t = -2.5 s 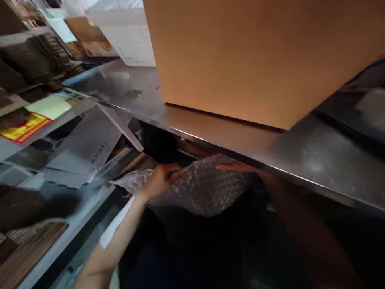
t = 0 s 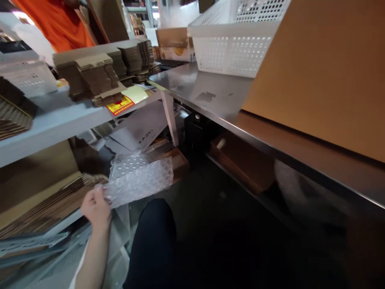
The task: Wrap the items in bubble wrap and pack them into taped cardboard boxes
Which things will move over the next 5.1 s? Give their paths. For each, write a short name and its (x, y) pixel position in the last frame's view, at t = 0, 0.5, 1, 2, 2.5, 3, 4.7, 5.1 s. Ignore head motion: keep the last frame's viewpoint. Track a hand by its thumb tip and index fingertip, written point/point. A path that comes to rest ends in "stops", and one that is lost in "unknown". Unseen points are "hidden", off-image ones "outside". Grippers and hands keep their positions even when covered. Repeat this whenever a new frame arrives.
bubble wrap sheet: (143, 177) (151, 180) (188, 214) hidden hidden hidden hidden hidden
smaller bubble wrap sheet: hidden hidden hidden hidden outside (253, 13) (253, 7) (253, 7)
left hand: (98, 187)/(103, 190) (192, 205)/(194, 186) (172, 166)/(171, 172) unknown

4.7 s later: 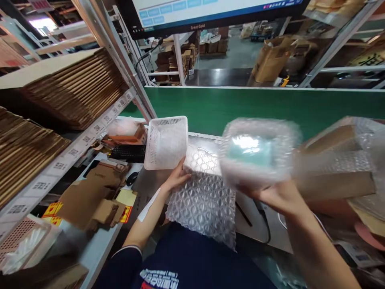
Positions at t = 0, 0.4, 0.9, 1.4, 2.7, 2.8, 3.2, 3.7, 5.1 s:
small cardboard box: hidden hidden (188, 193) (213, 201) (216, 201) (216, 201) (216, 201) (216, 201) (219, 194)
plastic-wrapped flat item: (259, 153) (197, 188) (205, 191) (200, 195) (213, 197) hidden hidden hidden hidden
bubble wrap sheet: (203, 201) (197, 209) (209, 209) (201, 199) hidden hidden hidden hidden hidden
smaller bubble wrap sheet: (167, 147) (167, 147) (167, 147) (167, 147) (219, 179) (204, 198) (205, 187) (201, 186) (208, 197)
left hand: (191, 175)/(187, 158) (188, 177)/(190, 171) (188, 175)/(194, 173) (191, 184)/(196, 176) (174, 182)/(153, 156) (180, 190)/(170, 158) (188, 187)/(182, 171) (195, 188)/(193, 170) (204, 198)/(205, 189)
right hand: (240, 182)/(246, 159) (210, 203)/(208, 181) (221, 205)/(216, 184) (209, 201)/(207, 194) (244, 191)/(232, 191) (242, 201)/(228, 202) (233, 197)/(235, 204) (223, 199)/(221, 184) (260, 202)/(259, 197)

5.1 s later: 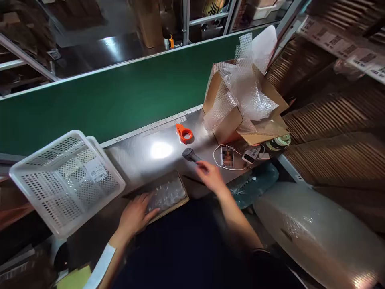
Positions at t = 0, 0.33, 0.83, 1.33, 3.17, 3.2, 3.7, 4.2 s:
smaller bubble wrap sheet: (164, 195) (163, 196) (158, 197) (171, 191) hidden hidden (164, 199) hidden
left hand: (155, 206)/(154, 194) (140, 206)/(145, 197) (141, 205)/(133, 186) (165, 204)/(170, 198) (163, 202)/(173, 196) (161, 198)/(169, 191) (158, 191)/(152, 186) (157, 192)/(153, 179)
right hand: (196, 170)/(195, 166) (219, 164)/(220, 163) (176, 187)/(175, 166) (180, 183)/(174, 169) (154, 182)/(159, 182) (154, 183)/(159, 182) (177, 209)/(173, 174) (169, 185)/(176, 169)

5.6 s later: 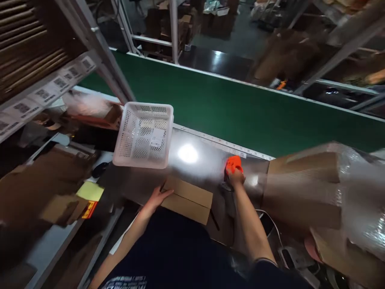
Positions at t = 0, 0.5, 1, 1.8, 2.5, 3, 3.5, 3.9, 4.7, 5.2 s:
small cardboard box: (187, 201) (179, 201) (182, 197) (174, 199) (171, 196) (166, 198) (186, 199) (193, 202) (169, 187) (169, 189)
orange tape dispenser: hidden (181, 196) (184, 205) (179, 200) (178, 200) (176, 201) (201, 211) (226, 222) (212, 213) (189, 202)
left hand: (174, 188)/(172, 181) (173, 190)/(170, 179) (168, 189)/(170, 191) (149, 176)/(149, 180) (163, 186)/(163, 180) (160, 192)/(166, 182) (166, 202)/(169, 185) (163, 199)/(165, 184) (159, 214)/(167, 194) (165, 214)/(175, 200)

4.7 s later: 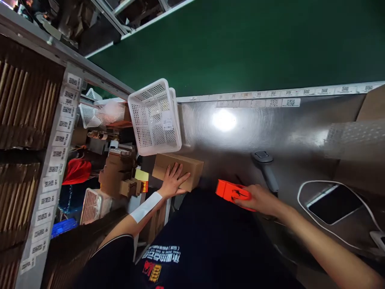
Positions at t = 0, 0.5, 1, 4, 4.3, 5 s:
small cardboard box: (178, 172) (172, 176) (171, 185) (177, 185) (176, 186) (173, 187)
orange tape dispenser: (233, 193) (209, 180) (247, 201) (209, 193) (183, 186) (218, 199)
left hand: (186, 192)/(189, 174) (188, 193)/(196, 180) (207, 193)/(196, 185) (181, 162)/(187, 165) (176, 162)/(181, 160) (182, 186)/(181, 162)
right hand: (232, 198)/(242, 202) (208, 186)/(214, 186) (237, 204)/(246, 211) (206, 198)/(218, 200) (179, 189)/(193, 193) (216, 204)/(233, 209)

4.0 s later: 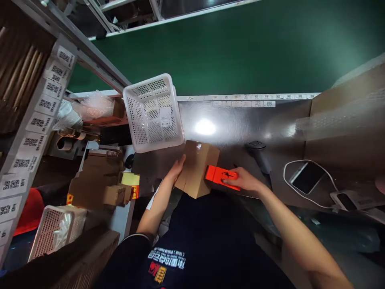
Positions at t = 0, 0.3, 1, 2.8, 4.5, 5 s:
small cardboard box: (197, 169) (198, 171) (197, 171) (190, 163) (205, 165) (209, 159)
orange tape dispenser: (222, 177) (197, 174) (230, 183) hidden (237, 157) (238, 144)
left hand: (187, 154)/(191, 158) (180, 155)/(182, 155) (189, 179)/(185, 155) (184, 173)/(183, 151) (225, 180)/(218, 179) (166, 115)/(165, 114)
right hand: (222, 181)/(231, 184) (193, 177)/(207, 180) (230, 187)/(244, 189) unknown

